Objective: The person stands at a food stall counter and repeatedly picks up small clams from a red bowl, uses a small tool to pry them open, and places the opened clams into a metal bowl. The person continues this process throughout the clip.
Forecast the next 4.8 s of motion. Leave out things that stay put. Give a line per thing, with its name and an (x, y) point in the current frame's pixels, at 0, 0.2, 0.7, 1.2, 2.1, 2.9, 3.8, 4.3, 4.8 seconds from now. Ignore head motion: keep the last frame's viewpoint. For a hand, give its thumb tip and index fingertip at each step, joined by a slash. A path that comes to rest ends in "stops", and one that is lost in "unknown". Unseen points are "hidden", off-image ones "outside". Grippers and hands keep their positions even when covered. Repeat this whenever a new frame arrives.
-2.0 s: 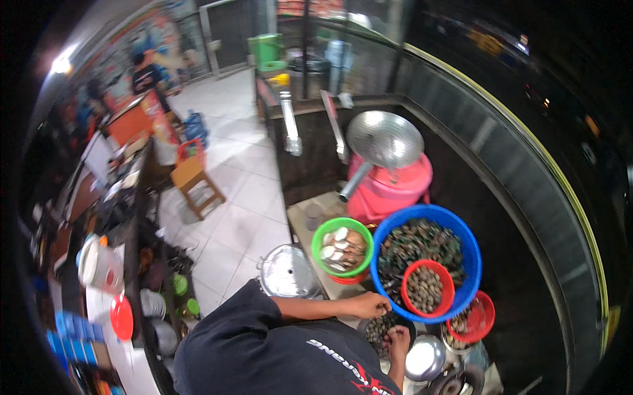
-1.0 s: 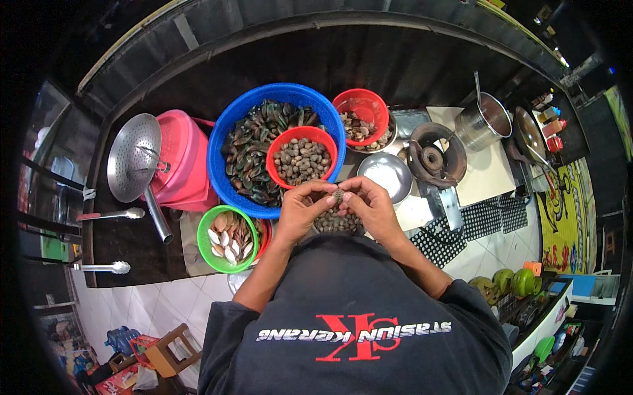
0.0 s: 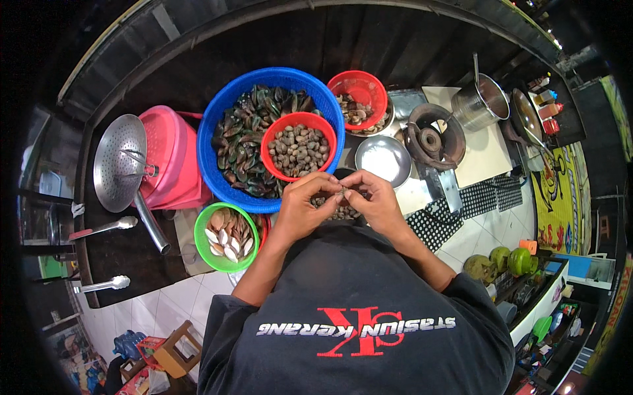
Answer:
small ribbed clam: (343, 190) (342, 192) (283, 158) (291, 150) (291, 150) hidden hidden hidden hidden
left hand: (338, 198)/(338, 187) (335, 196)/(335, 187) (291, 161)/(282, 148) (298, 216)/(295, 207) (290, 267)/(286, 261) (290, 154)/(286, 148) (418, 312)/(416, 314) (299, 276)/(297, 275) (369, 258)/(367, 246)
right hand: (346, 192)/(341, 186) (347, 192)/(341, 185) (359, 172)/(353, 165) (364, 204)/(360, 201) (338, 213)/(338, 213) (379, 246)/(377, 241) (438, 342)/(435, 344) (446, 302)/(442, 303) (385, 253)/(378, 245)

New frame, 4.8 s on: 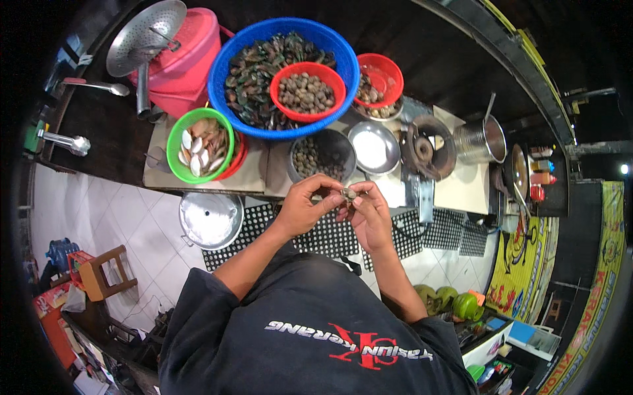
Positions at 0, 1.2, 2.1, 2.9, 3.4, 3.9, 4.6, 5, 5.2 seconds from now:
small ribbed clam: (349, 195) (322, 127) (323, 110) (321, 109) (329, 102) (329, 98) (323, 99) (277, 102) hidden
left hand: (339, 200)/(340, 189) (317, 132)/(318, 120) (313, 115)/(318, 103) (315, 112)/(320, 103) (321, 102)/(323, 98) (328, 98)/(326, 99) (317, 100)/(319, 99) (283, 111)/(280, 103) (278, 126)/(278, 116)
right hand: (357, 199)/(353, 189) (330, 126)/(328, 120) (329, 111)/(330, 103) (327, 109)/(330, 105) (332, 104)/(337, 101) (332, 103)/(335, 101) (326, 104)/(330, 102) (328, 151)/(328, 152) (314, 170)/(316, 171)

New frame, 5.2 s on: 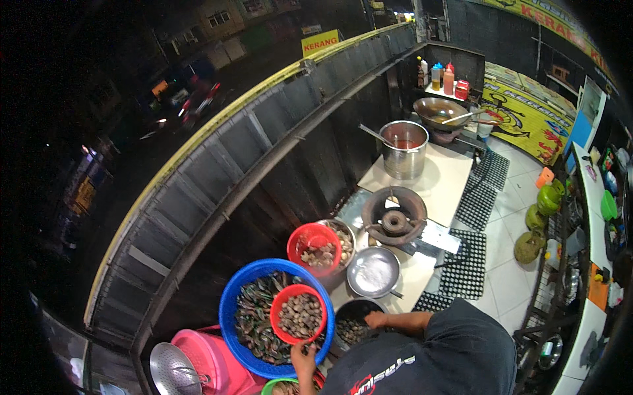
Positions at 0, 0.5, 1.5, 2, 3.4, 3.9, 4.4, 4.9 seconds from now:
small brown clam: hidden hidden hidden (335, 315) (314, 329) (316, 333) stops
left hand: (314, 348)/(307, 343) (313, 360)/(306, 354) (317, 344)/(312, 338) (332, 315)/(336, 313) (312, 332)/(310, 327) (317, 338)/(313, 331) stops
right hand: (367, 327)/(369, 325) (368, 343)/(365, 341) (367, 337)/(364, 335) (339, 317)/(341, 309) (315, 326)/(312, 325) (318, 331)/(316, 329) stops

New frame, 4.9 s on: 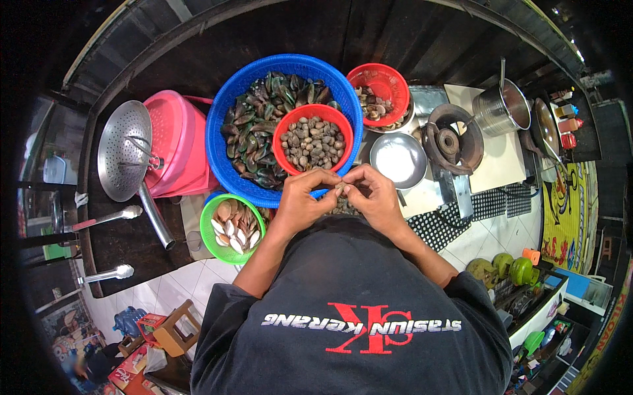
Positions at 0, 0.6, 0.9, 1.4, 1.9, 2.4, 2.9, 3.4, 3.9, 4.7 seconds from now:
left hand: (338, 192)/(339, 181) (339, 193)/(341, 184) (349, 187)/(345, 181) (348, 187)/(345, 180) (346, 187)/(343, 180) (344, 189)/(341, 177) (344, 192)/(341, 181) (342, 189)/(341, 177) (347, 202)/(342, 192) (308, 235)/(306, 235)
right hand: (346, 187)/(345, 182) (347, 190)/(348, 183) (356, 181)/(356, 178) (354, 177)/(355, 175) (353, 176)/(353, 175) (352, 175)/(350, 175) (351, 178)/(350, 177) (352, 175)/(349, 173) (352, 190)/(351, 185) (359, 206)/(359, 199)

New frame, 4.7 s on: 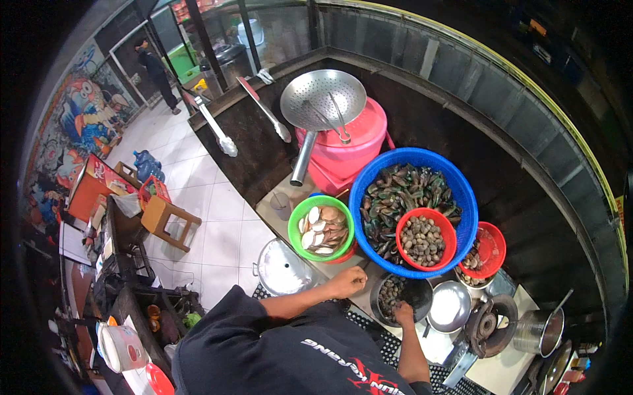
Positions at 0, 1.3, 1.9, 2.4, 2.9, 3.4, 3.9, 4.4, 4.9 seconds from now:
dark grey clam: hidden (399, 308) (426, 316) (426, 308) (425, 304) (425, 304) (423, 307) (426, 313) (425, 314)
left hand: (363, 287)/(361, 286) (386, 317)/(387, 318) (424, 316)/(422, 319) (422, 307)/(423, 310) (421, 304)/(422, 306) (423, 303)/(425, 306) (420, 307)/(422, 309) (423, 313)/(424, 315) (422, 313)/(426, 316)
right hand: (394, 309)/(399, 306) (399, 306)/(397, 306) (431, 316)/(428, 315) (431, 309)/(429, 306) (431, 303)/(428, 302) (431, 305)/(428, 302) (430, 306)/(426, 305) (431, 315)/(428, 312) (431, 316)/(429, 311)

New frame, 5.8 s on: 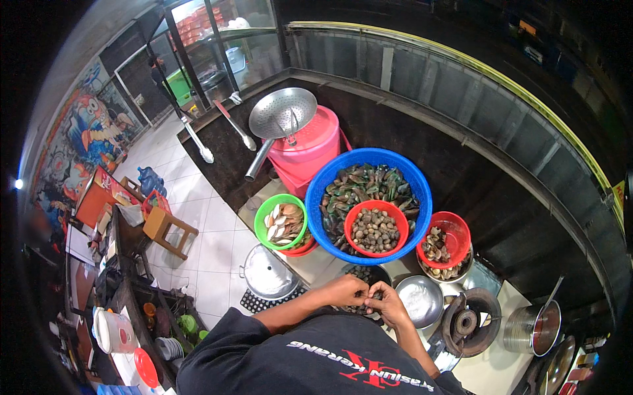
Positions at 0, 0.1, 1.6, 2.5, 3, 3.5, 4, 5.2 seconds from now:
dark grey clam: (370, 297) (369, 297) (377, 281) stops
left hand: (364, 300)/(362, 295) (362, 302)/(360, 296) (359, 279)/(362, 277) (370, 277)/(369, 276) (368, 280)/(366, 280) (366, 284)/(365, 284) (366, 287)/(363, 288) (360, 286)/(359, 284)
right hand: (366, 300)/(371, 294) (364, 302)/(370, 295) (371, 283)/(379, 275) (379, 287)/(387, 273) (379, 289)/(382, 277) (377, 291)/(380, 277) (377, 288)/(379, 277) (377, 283)/(378, 271)

